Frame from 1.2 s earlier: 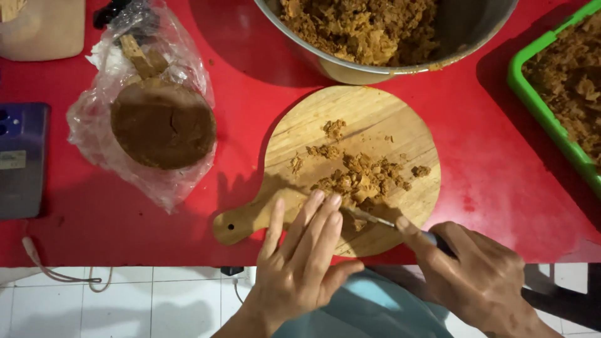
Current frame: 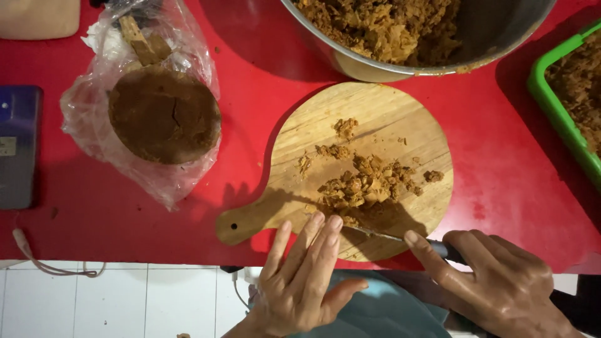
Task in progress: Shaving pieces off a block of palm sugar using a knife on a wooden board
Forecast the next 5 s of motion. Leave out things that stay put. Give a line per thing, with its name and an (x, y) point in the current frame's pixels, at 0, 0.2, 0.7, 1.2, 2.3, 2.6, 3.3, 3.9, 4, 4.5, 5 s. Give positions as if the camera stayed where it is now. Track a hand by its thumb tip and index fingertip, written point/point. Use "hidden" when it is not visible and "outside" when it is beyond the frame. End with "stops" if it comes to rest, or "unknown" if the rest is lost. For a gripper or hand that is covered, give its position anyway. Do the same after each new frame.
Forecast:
knife with dark handle: (396, 238) (392, 233) (378, 214) (395, 235) (377, 212) (384, 217) (383, 221) (378, 222) (377, 222) (387, 238) (377, 221)
left hand: (368, 284)/(337, 240) (370, 278)/(336, 231) (370, 252)/(332, 200) (379, 283)/(348, 232) (367, 249)/(331, 204) (368, 258)/(344, 204) (372, 252)/(348, 195) (372, 259)/(341, 200) (370, 256)/(342, 198) (372, 275)/(349, 226) (365, 253)/(344, 197)
right hand: (407, 279)/(411, 237) (417, 320)/(408, 230) (395, 232)/(390, 214) (428, 243)/(410, 233) (391, 231)/(389, 211) (429, 227)/(399, 220) (425, 241)/(397, 222) (408, 238)/(390, 224) (411, 240)/(389, 224) (419, 254)/(406, 240) (411, 243)/(390, 222)

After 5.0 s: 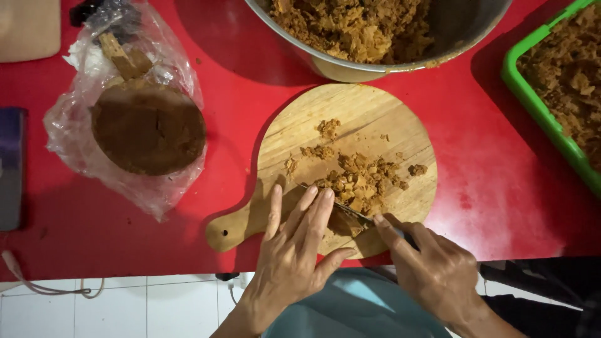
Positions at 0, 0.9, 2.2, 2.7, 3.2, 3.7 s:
knife with dark handle: (364, 218) (370, 230) (371, 222) (366, 213) (362, 210) (358, 230)
small wedge of palm sugar: (344, 223) (344, 223) (344, 223) (344, 223) (343, 230) (324, 241)
left hand: (354, 250)/(329, 196) (362, 266)/(327, 217) (349, 257)/(322, 220) (358, 242)/(325, 204) (345, 242)/(340, 226) (319, 247)/(276, 249)
right hand: (401, 237)/(378, 218) (408, 241)/(387, 233) (422, 226)/(387, 221) (403, 225)/(375, 213) (413, 226)/(376, 209) (398, 236)/(371, 227)

